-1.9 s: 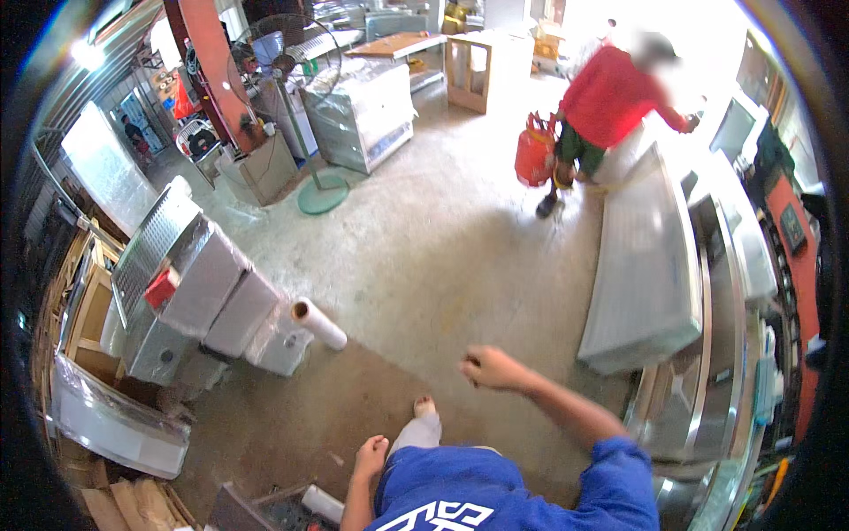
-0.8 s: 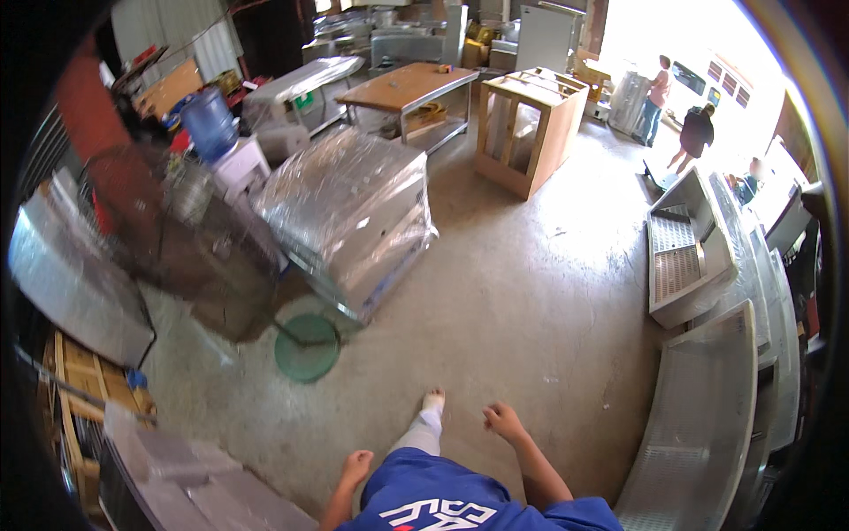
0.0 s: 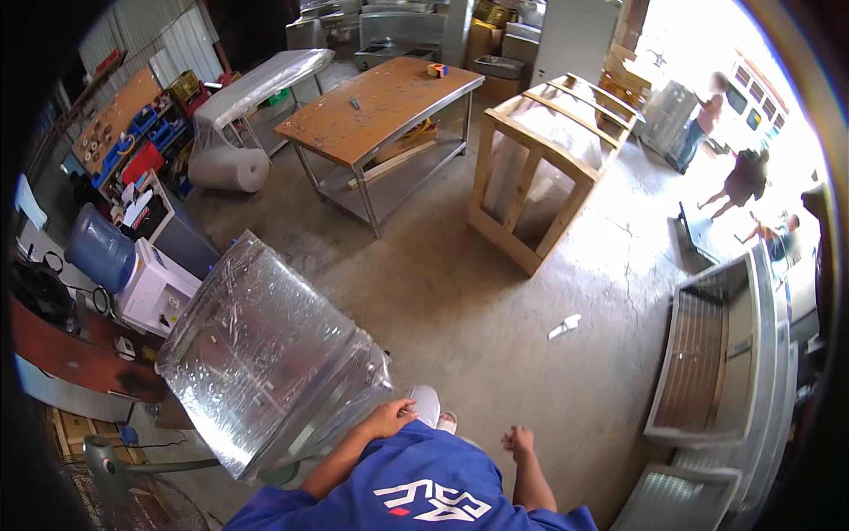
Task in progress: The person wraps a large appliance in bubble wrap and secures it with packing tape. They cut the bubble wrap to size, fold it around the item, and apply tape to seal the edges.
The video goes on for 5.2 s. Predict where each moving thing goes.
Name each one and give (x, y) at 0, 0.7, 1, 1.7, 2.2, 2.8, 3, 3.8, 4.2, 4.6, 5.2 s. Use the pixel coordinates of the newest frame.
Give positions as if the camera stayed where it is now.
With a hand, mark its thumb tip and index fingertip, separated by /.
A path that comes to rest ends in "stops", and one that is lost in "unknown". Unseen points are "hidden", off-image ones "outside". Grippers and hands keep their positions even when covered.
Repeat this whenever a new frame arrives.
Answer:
green-handled utility knife: (354, 104) (354, 104) (354, 104) (361, 115) (374, 133) (283, 109) (255, 99) (213, 106) (198, 110) stops
left hand: (417, 413)/(413, 400) (369, 213)/(362, 215) (325, 262)/(326, 271) (252, 210)/(250, 222) (229, 195)/(229, 204) (195, 155)/(197, 160) (187, 140)/(190, 144) (196, 118)/(198, 122) stops
right hand: (515, 428)/(512, 429) (448, 220)/(447, 226) (382, 138)/(382, 143) (371, 120)/(376, 114) (389, 127)/(399, 119) (292, 112)/(302, 110) (264, 102)/(272, 101) (220, 115)/(227, 111) (205, 116)/(205, 118) stops

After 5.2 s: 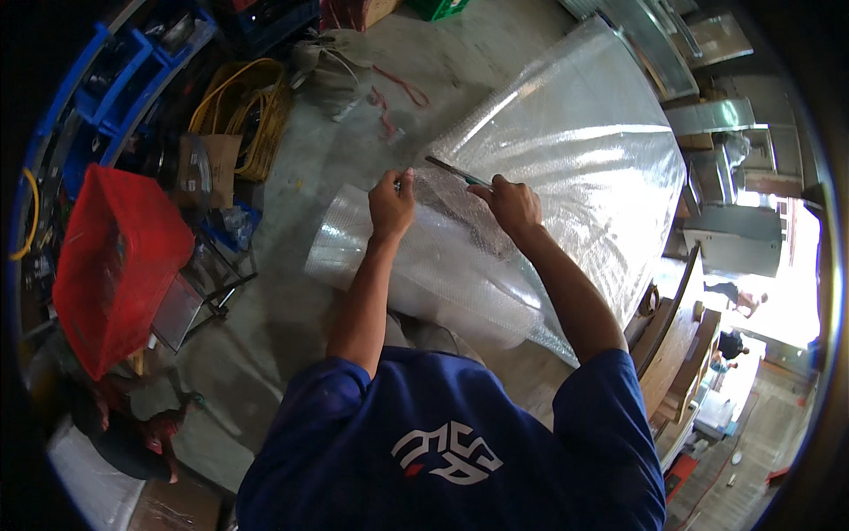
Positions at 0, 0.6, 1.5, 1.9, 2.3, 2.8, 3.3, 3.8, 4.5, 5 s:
green-handled utility knife: (459, 174) (509, 236) (521, 254) (536, 278) (550, 294) (545, 285) (548, 297) (566, 327) (582, 349) (581, 352)
large sheet of bubble wrap: (577, 179) (568, 182) (557, 182) (564, 189) (555, 194) (558, 189) (565, 198) (570, 222) (587, 234) (572, 224)
left hand: (410, 171)/(402, 181) (365, 206)/(358, 214) (497, 264)/(476, 266) (478, 280)/(454, 284) (492, 284)/(490, 269) (517, 299)/(500, 292) (515, 307)/(495, 296) (498, 338)/(481, 329) (480, 361)/(476, 328) (555, 362)/(543, 349)
right hand: (472, 190)/(498, 197) (520, 252)/(538, 259) (528, 270)/(541, 272) (544, 293)/(553, 292) (556, 308)/(564, 312) (550, 301)/(559, 302) (555, 311)/(564, 310) (574, 341)/(581, 340) (588, 363)/(594, 360) (585, 366)/(591, 365)

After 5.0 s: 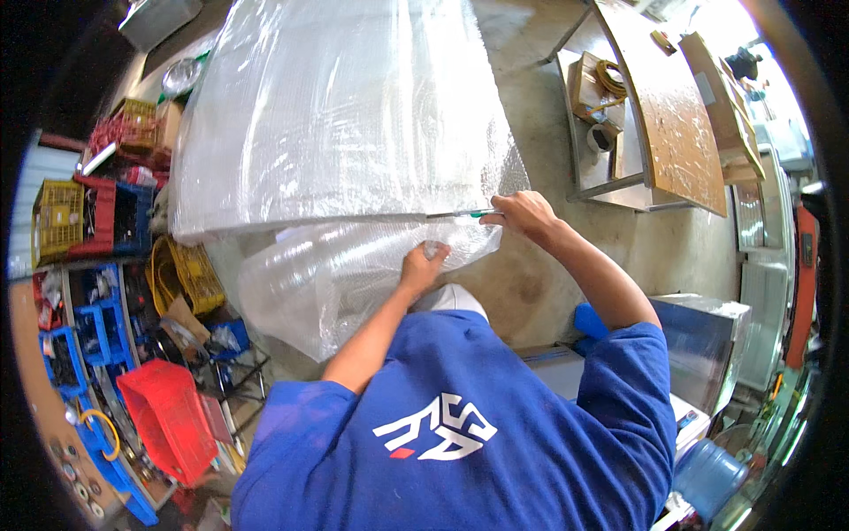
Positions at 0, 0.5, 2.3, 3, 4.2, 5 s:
green-handled utility knife: (462, 214) (431, 212) (559, 240) (596, 259) (648, 129) hidden
large sheet of bubble wrap: (348, 119) (330, 123) (317, 96) stops
left hand: (451, 248)/(438, 244) (436, 247)/(419, 257) (460, 329)/(445, 334) (528, 252)/(510, 232) (548, 98)/(546, 103) (496, 86)/(496, 92)
right hand: (483, 224)/(503, 212) (449, 219)/(465, 208) (559, 246)/(571, 239) (597, 269)/(595, 263) (643, 135)/(645, 127) (654, 39)/(658, 43)

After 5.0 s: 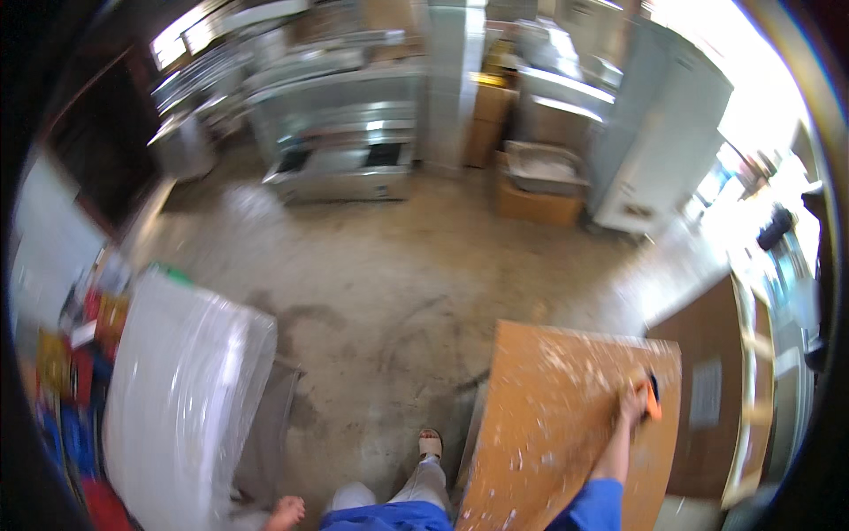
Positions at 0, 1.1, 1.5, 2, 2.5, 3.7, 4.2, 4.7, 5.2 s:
orange and blue tape dispenser: (645, 396) (209, 504) (153, 520) (151, 521) (151, 521) (151, 521) (151, 521) (161, 528) hidden
roll of bubble wrap: outside outside outside outside outside (127, 525) (101, 490) (81, 484) (81, 484)
large sheet of bubble wrap: (186, 405) (186, 405) (186, 405) (186, 405) (186, 405) (186, 405) (186, 405) (186, 405) (196, 447)
left hand: (292, 506)/(294, 509) outside outside outside outside unknown
right hand: (620, 381)/(628, 379) (237, 513)/(226, 501) (173, 526)/(163, 514) outside/(184, 522) outside/(191, 530) outside outside (171, 518)/(176, 522) unknown

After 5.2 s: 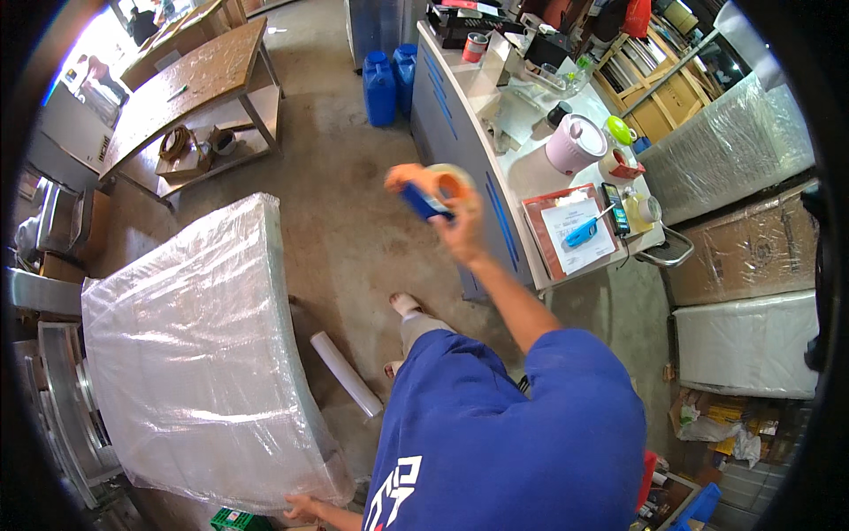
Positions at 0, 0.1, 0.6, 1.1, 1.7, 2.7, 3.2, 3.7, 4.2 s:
orange and blue tape dispenser: (432, 191) (484, 166) (519, 161) (497, 154) (497, 154) (497, 154) (497, 154) (497, 154) (519, 151)
large sheet of bubble wrap: (199, 358) (197, 363) (212, 365) (206, 374) (197, 374) (223, 372) (221, 360) (204, 360) (204, 360)
left hand: (283, 496)/(287, 513) (282, 496)/(288, 512) (314, 516)/(326, 519) (330, 529)/(338, 521) outside/(338, 522) (335, 509)/(351, 509) (243, 381)/(220, 383) (287, 355)/(251, 345) unknown
right hand: (427, 219)/(443, 204) (477, 192)/(492, 183) (495, 171)/(510, 163) (251, 194)/(273, 197) (246, 158)/(256, 167) (261, 169)/(276, 171) (259, 175)/(273, 177) (285, 189)/(294, 199) (524, 161)/(543, 165)

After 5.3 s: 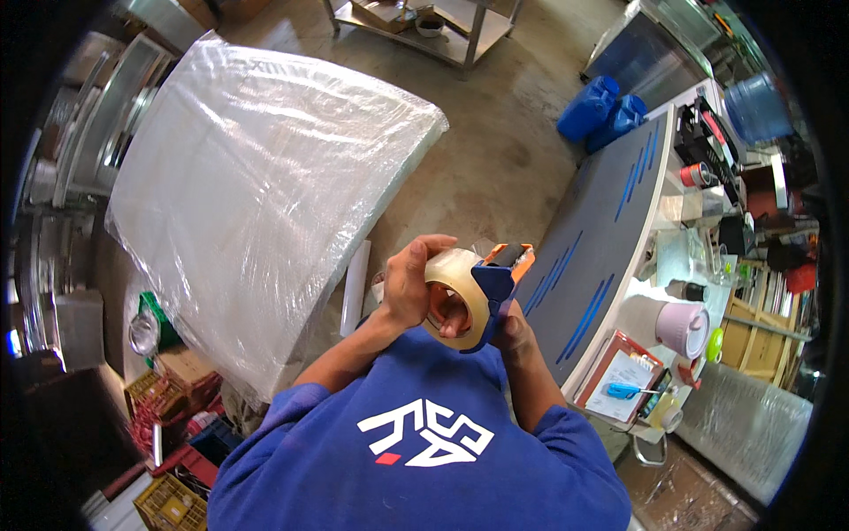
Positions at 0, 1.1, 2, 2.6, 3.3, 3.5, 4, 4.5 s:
orange and blue tape dispenser: (471, 295) (323, 289) (350, 276) (374, 277) (408, 313) (434, 322) (412, 325) (334, 402)
left hand: (413, 240)/(450, 240) (331, 250)/(333, 252) (265, 216)/(249, 203) (339, 278)/(350, 247) (326, 283)/(337, 263) (320, 273)/(329, 256) (374, 293)/(364, 291) (333, 345)/(343, 342)
right hand: (506, 322)/(458, 283) (390, 314)/(396, 283) (378, 290)/(394, 294) (367, 286)/(371, 278) (394, 302)/(407, 314) (424, 310)/(431, 325) (409, 325)/(411, 319) (366, 372)/(364, 358)

